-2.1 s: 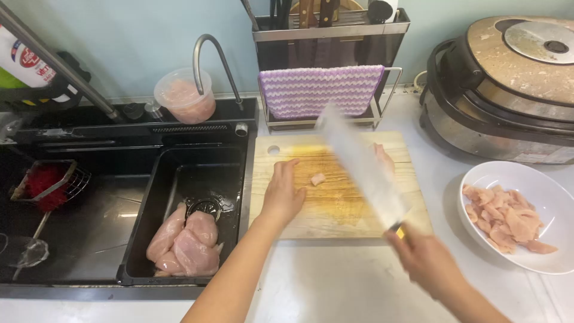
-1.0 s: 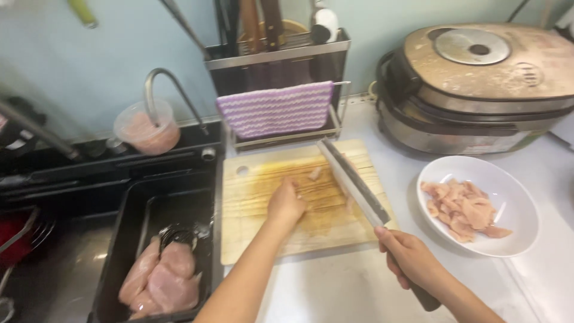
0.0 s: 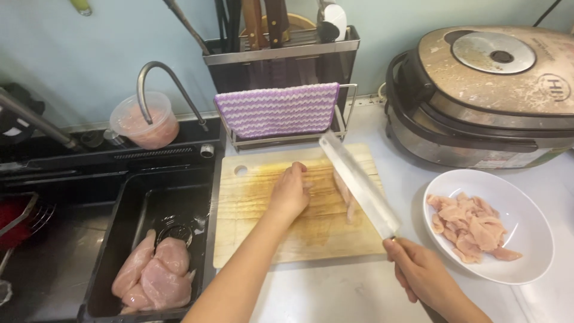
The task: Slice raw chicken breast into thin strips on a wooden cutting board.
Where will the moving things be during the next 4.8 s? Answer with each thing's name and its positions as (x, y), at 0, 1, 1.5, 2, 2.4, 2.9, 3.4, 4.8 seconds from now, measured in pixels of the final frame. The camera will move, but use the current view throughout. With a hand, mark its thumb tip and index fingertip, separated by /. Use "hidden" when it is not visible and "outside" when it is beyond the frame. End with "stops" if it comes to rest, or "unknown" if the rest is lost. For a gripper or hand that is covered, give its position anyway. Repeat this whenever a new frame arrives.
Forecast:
steel cleaver with dark handle: (375, 208) (355, 243) (377, 223) (402, 229) (397, 224) (387, 218) (323, 230) (315, 226)
raw chicken strip: (339, 183) (339, 183) (339, 183) (339, 183) (344, 184) (335, 168) (298, 199) (301, 193)
small raw chicken piece: (317, 181) (317, 181) (311, 200) hidden hidden hidden hidden hidden
left hand: (298, 192)/(303, 172) (280, 202)/(274, 180) (304, 206)/(306, 190) (460, 211)/(458, 180) (341, 161)/(336, 164) (325, 164)/(322, 156) (283, 195)/(283, 189) (288, 193)/(283, 189)
right hand: (390, 242)/(391, 267) (365, 275)/(379, 294) (394, 254)/(400, 286) (413, 249)/(407, 281) (413, 253)/(407, 285) (399, 256)/(393, 269) (345, 255)/(336, 269) (333, 250)/(334, 266)

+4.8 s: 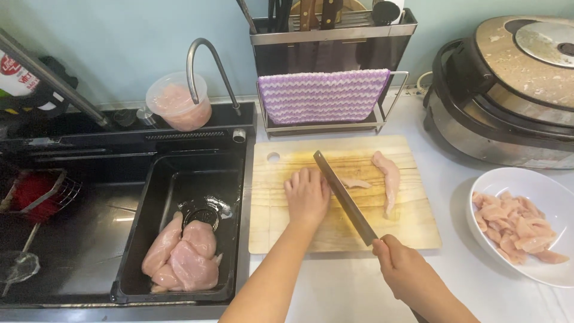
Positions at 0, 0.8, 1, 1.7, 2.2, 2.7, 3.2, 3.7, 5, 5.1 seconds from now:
steel cleaver with dark handle: (357, 218) (354, 215) (344, 220) (366, 200) (334, 218) (317, 192) (367, 210) (368, 217) (413, 218) (404, 194)
raw chicken strip: (339, 183) (322, 189) (319, 190) (302, 194) hidden hidden hidden hidden hidden hidden
left hand: (324, 182)/(319, 178) (307, 182)/(305, 182) (311, 185)/(306, 183) (288, 179)/(288, 181) (304, 190)/(300, 185) (306, 190)/(300, 188) (277, 185)/(276, 182) (276, 199)/(275, 194) (437, 189)/(440, 166) (515, 214)/(500, 181)
right hand: (378, 243)/(376, 260) (378, 238)/(370, 257) (365, 243)/(363, 262) (384, 226)/(376, 242) (355, 240)/(356, 260) (330, 206)/(335, 224) (385, 251)/(388, 254) (389, 274)/(400, 287) (417, 240)/(416, 267) (426, 242)/(423, 264)

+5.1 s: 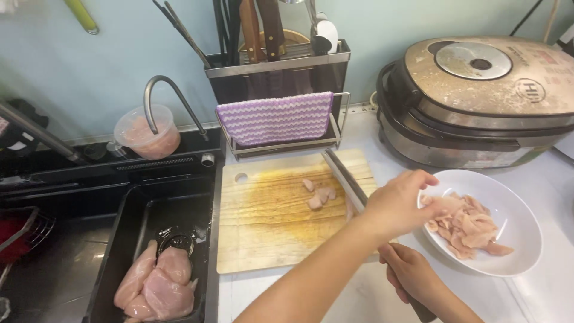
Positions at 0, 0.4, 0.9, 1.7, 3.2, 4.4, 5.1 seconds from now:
steel cleaver with dark handle: (361, 202) (375, 216) (343, 208) (330, 252) (358, 216) (357, 230) (378, 217)
small raw chicken piece: (309, 185) (310, 186) (282, 212) hidden hidden hidden hidden
small raw chicken piece: (315, 203) (315, 203) (315, 203) (315, 203) (315, 203) (315, 203) (301, 211)
left hand: (441, 211)/(431, 183) (304, 189)/(314, 174) (279, 227)/(267, 194) (257, 221)/(258, 199) (286, 209)/(281, 191) (274, 217)/(268, 196) (294, 218)/(295, 199)
right hand: (382, 245)/(382, 267) (391, 250)/(391, 275) (359, 263)/(367, 272) (348, 290)/(364, 301) (371, 252)/(377, 274) (373, 278)/(385, 289) (395, 253)/(397, 281)

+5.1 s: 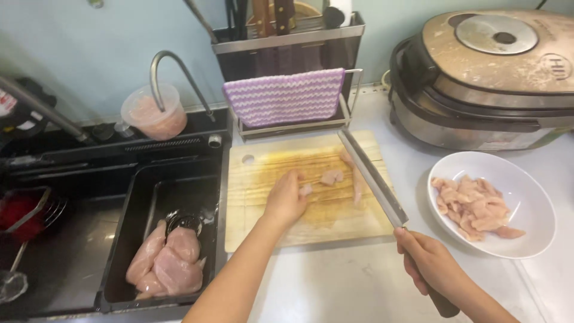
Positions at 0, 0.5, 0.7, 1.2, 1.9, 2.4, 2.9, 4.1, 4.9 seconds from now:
steel cleaver with dark handle: (384, 196) (397, 203) (390, 199) (367, 190) (361, 208) (375, 189) (400, 198) (361, 207) (385, 191)
small raw chicken piece: (328, 178) (327, 176) (326, 176) (300, 183) (302, 186) (314, 186) hidden hidden hidden
small raw chicken piece: (338, 176) (338, 176) (338, 176) (338, 176) (338, 176) (338, 176) (338, 176) (338, 176) (316, 179)
left hand: (299, 198)/(300, 179) (369, 166)/(381, 143) (322, 183)/(322, 164) (291, 194)/(284, 169) (279, 198)/(273, 178) (310, 190)/(310, 173) (395, 161)/(407, 139) (275, 195)/(272, 170) (311, 188)/(312, 175)
right hand: (400, 231)/(402, 259) (408, 235)/(406, 261) (404, 234)/(403, 260) (381, 236)/(390, 254) (375, 243)/(385, 262) (387, 220)/(390, 248) (409, 227)/(410, 255) (371, 251)/(384, 270) (397, 227)/(400, 254)

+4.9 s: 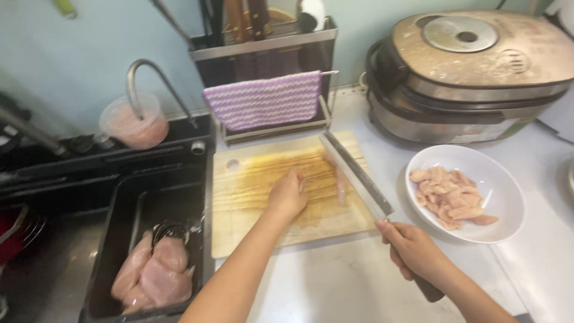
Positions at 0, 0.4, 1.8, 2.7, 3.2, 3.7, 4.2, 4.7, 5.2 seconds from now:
steel cleaver with dark handle: (370, 190) (391, 200) (348, 197) (329, 190) (313, 195) (323, 191) (296, 193) (314, 195) (281, 193)
long tapered raw chicken strip: (341, 181) (341, 181) (292, 180) (294, 175) (294, 174) (281, 182) (276, 184) (271, 186) (262, 188)
left hand: (299, 191)/(299, 179) (411, 154)/(418, 143) (281, 177)/(272, 175) (286, 170)/(283, 171) (288, 176)/(284, 170) (274, 177)/(272, 177) (277, 182)/(273, 177) (264, 180)/(262, 180) (267, 183)/(263, 180)
right hand: (382, 224)/(386, 251) (399, 227)/(400, 255) (367, 227)/(359, 245) (344, 205)/(346, 226) (329, 210)/(332, 231) (340, 207)/(340, 231) (309, 204)/(313, 224) (331, 210)/(331, 233) (294, 205)/(298, 225)

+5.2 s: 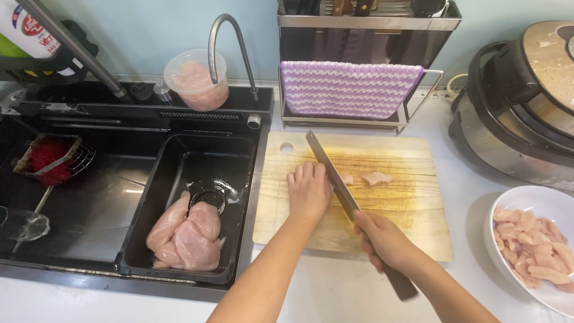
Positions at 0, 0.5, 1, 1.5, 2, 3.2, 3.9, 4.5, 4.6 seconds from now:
steel cleaver with dark handle: (345, 196) (376, 198) (331, 194) (393, 190) (369, 249) (406, 225) (394, 223) (421, 228) (428, 228)
small raw chicken piece: hidden hidden hidden (315, 189) hidden (318, 167) (328, 192) (339, 195) (342, 196)
left hand: (325, 178)/(321, 173) (301, 167)/(301, 167) (314, 183)/(310, 178) (303, 189)/(306, 171) (286, 195)/(288, 176) (325, 183)/(323, 161) (287, 188)/(292, 170) (327, 195)/(335, 174) (341, 194)/(340, 188)
right hand: (359, 213)/(358, 236) (397, 224)/(387, 248) (342, 210)/(344, 233) (400, 250)/(395, 219) (390, 296)/(404, 318) (427, 265)/(425, 296) (408, 277)/(401, 296) (444, 272)/(439, 308) (448, 267)/(441, 301)

